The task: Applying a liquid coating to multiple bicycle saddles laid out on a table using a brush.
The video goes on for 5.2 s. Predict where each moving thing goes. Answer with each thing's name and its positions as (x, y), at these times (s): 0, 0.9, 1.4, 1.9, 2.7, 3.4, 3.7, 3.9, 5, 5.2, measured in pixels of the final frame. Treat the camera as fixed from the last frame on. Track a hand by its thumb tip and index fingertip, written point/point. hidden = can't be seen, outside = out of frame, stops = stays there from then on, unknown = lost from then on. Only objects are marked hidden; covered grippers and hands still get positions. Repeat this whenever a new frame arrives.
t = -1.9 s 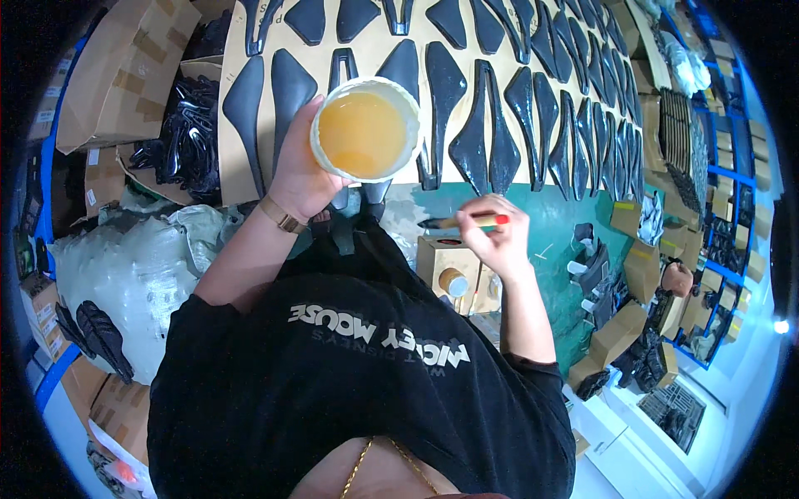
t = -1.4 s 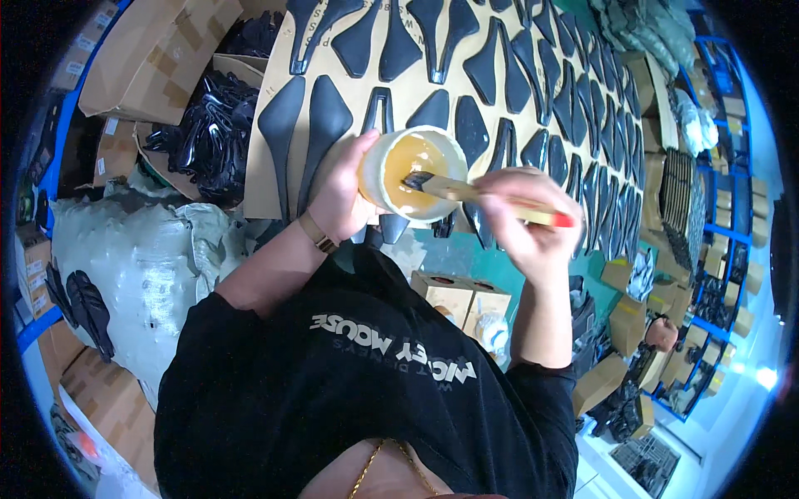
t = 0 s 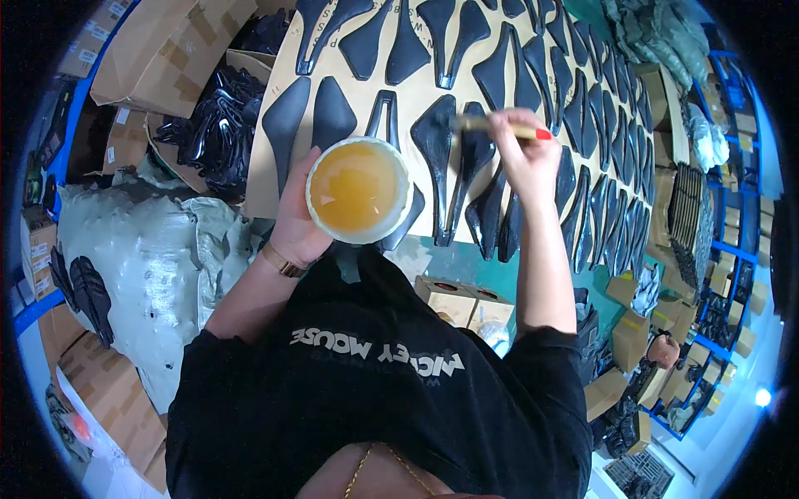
plastic cup of amber coating: (358, 191) (356, 203) (356, 206) (371, 224) (306, 257) (295, 240) (287, 236) (279, 232) (284, 237) (292, 237)
wooden paintbrush with red tip: (499, 127) (492, 242) (482, 275) (405, 289) (431, 189) (450, 97) (440, 86) (435, 130) (420, 255) (439, 215)
left hand: (307, 154)/(351, 149) (309, 168)/(344, 164) (304, 171)/(341, 168) (324, 180)/(366, 187) (268, 207)/(307, 208) (250, 197)/(289, 193) (239, 197)/(277, 189) (232, 202)/(266, 188) (236, 218)/(263, 198) (243, 214)/(272, 199)
right hand: (491, 124)/(492, 120) (489, 232)/(489, 227) (490, 269)/(492, 267) (414, 290)/(426, 281) (424, 175)/(423, 173) (438, 87)/(440, 93) (440, 84)/(438, 84) (430, 116)/(426, 119) (422, 245)/(420, 240) (442, 220)/(446, 219)

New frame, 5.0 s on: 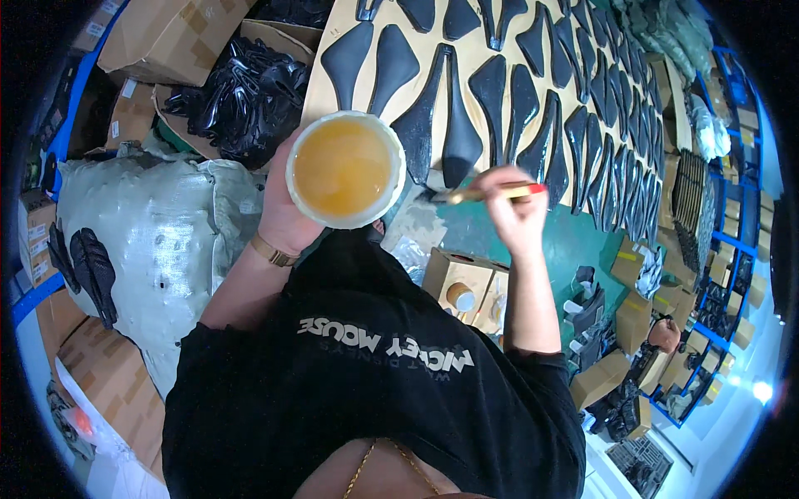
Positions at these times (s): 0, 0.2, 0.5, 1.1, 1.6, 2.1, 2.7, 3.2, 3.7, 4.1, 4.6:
plastic cup of amber coating: (346, 170) (356, 170) (386, 171) (421, 178) (393, 183) (384, 181) (355, 179) (336, 180) (302, 136) (324, 122) (311, 115)
wooden paintbrush with red tip: (484, 193) (499, 158) (559, 182) (558, 197) (512, 91) (528, 139) (493, 205) (502, 108) (503, 199) (369, 109) (433, 29)
left hand: (292, 147)/(325, 128) (302, 143)/(337, 128) (331, 136)/(374, 129) (371, 132)/(413, 135) (351, 131)/(389, 135) (331, 133)/(372, 131) (301, 153)/(340, 136) (281, 165)/(319, 143) (250, 119)/(284, 107) (275, 92)/(317, 88) (270, 84)/(305, 80)
right hand: (487, 183)/(485, 179) (503, 162)/(505, 162) (583, 185)/(579, 181) (601, 196)/(595, 189) (514, 86)/(512, 86) (528, 142)/(527, 143) (495, 191)/(496, 187) (500, 117)/(501, 115) (522, 183)/(516, 183) (380, 113)/(389, 96) (439, 25)/(435, 29)

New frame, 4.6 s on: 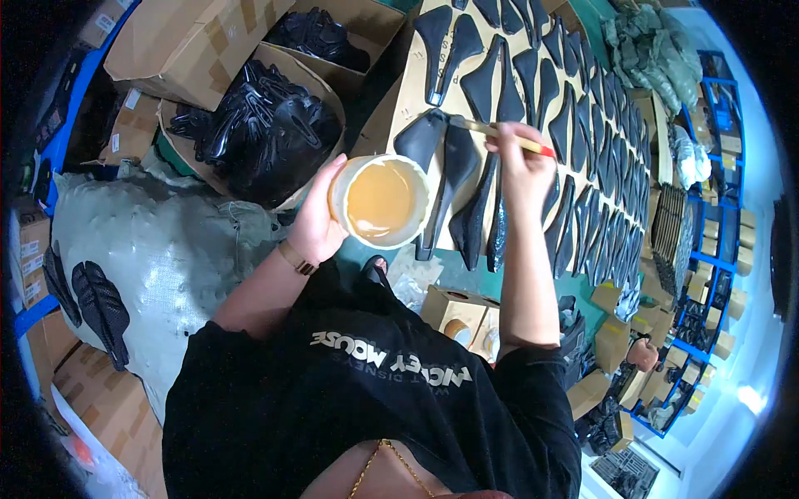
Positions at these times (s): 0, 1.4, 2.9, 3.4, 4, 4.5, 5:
plastic cup of amber coating: (380, 201) (346, 203) (376, 201) (366, 195) (349, 186) (346, 192) hidden
wooden paintbrush with red tip: (497, 133) (465, 252) (497, 190) (511, 167) (492, 215) (504, 182) (480, 168)
left hand: (336, 160)/(372, 161) (299, 166)/(336, 163) (337, 157)/(371, 159) (323, 152)/(359, 154) (315, 153)/(349, 152) (308, 159)/(345, 158) unknown
right hand: (504, 132)/(498, 132) (467, 262)/(468, 259) (500, 171)/(500, 170) (500, 158)/(498, 158) (499, 202)/(495, 203) (493, 171)/(493, 170) (472, 169)/(479, 164)

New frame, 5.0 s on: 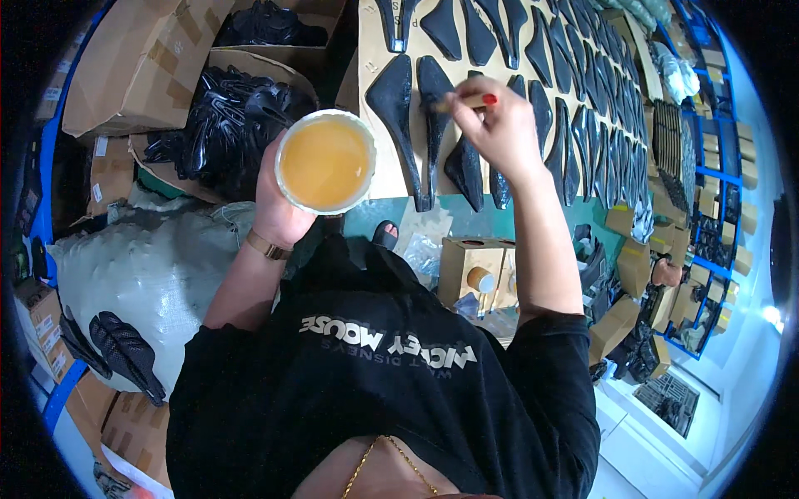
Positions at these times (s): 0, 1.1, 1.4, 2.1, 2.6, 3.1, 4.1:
plastic cup of amber coating: hidden (308, 203) (309, 217) (302, 207) (314, 245) (284, 256) (212, 197)
wooden paintbrush with red tip: (462, 104) (455, 239) (506, 236) (455, 118) (426, 220) (363, 231) (267, 191)
right hand: (454, 106)/(461, 100) (455, 239)/(460, 233) (518, 229)/(515, 227) (463, 104)/(458, 105) (438, 243)/(440, 222) (356, 246)/(358, 227) (374, 201)/(350, 200)

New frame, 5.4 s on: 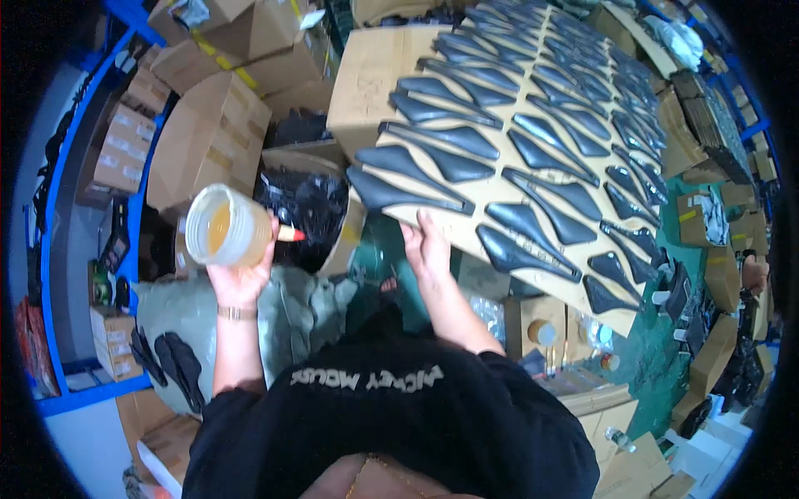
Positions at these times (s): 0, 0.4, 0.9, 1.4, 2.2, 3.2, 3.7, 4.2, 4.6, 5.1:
plastic cup of amber coating: (227, 227) (225, 220) (284, 228) (322, 197) (388, 86) (425, 140) (581, 156) (611, 133) (620, 116) (623, 94)
wooden paintbrush with red tip: (268, 232) (264, 227) (332, 242) (373, 217) (428, 108) (465, 164) (600, 191) (678, 144) (670, 108) (661, 96)
cardboard sheet with rows of black saddles: (556, 115) (548, 90) (560, 132) (546, 114) (548, 64) (536, 64) (508, 57) stops
left hand: (208, 230)/(249, 207) (209, 222)/(249, 202) (260, 228)/(314, 209) (299, 198)/(355, 181) (371, 75)/(415, 80) (405, 127)/(450, 128) (560, 131)/(592, 148) (582, 105)/(611, 122) (597, 89)/(616, 101) (605, 76)/(617, 86)
right hand: (419, 214)/(421, 203) (459, 269)/(456, 262) (566, 338)/(566, 330) (643, 272)/(643, 261) (691, 192)/(693, 192) (603, 174)/(596, 171) (611, 199)/(600, 184) (707, 178)/(692, 162) (674, 113)/(672, 107) (674, 90)/(670, 93)

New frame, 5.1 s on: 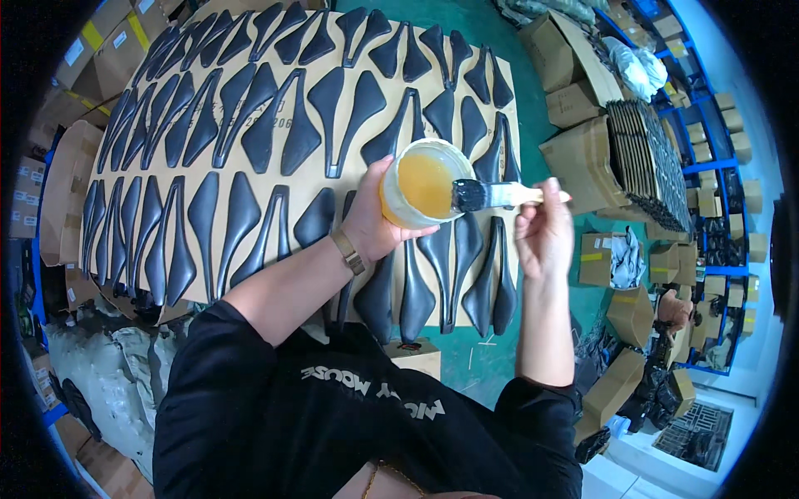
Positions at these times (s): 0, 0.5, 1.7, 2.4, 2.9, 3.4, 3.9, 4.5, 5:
plastic cup of amber coating: (426, 183) (402, 162) (358, 178) (352, 178) (367, 175) (364, 179) (381, 180) (418, 185) (420, 178)
wooden paintbrush with red tip: (509, 195) (497, 105) (471, 109) (479, 126) (491, 168) (485, 177) (498, 176) (500, 180) (519, 125)
left hand: (387, 157)/(425, 164) (354, 141)/(397, 141) (314, 164)/(359, 158) (317, 164)/(360, 159) (320, 160)/(367, 156) (319, 162)/(367, 159) (336, 158)/(382, 159) (381, 153)/(419, 164) (382, 149)/(416, 157)
right hand: (547, 186)/(536, 189) (502, 101)/(499, 104) (466, 106)/(466, 108) (487, 117)/(483, 118) (491, 158)/(491, 158) (493, 167)/(491, 169) (506, 165)/(507, 166) (522, 174)/(519, 171) (530, 121)/(527, 122)

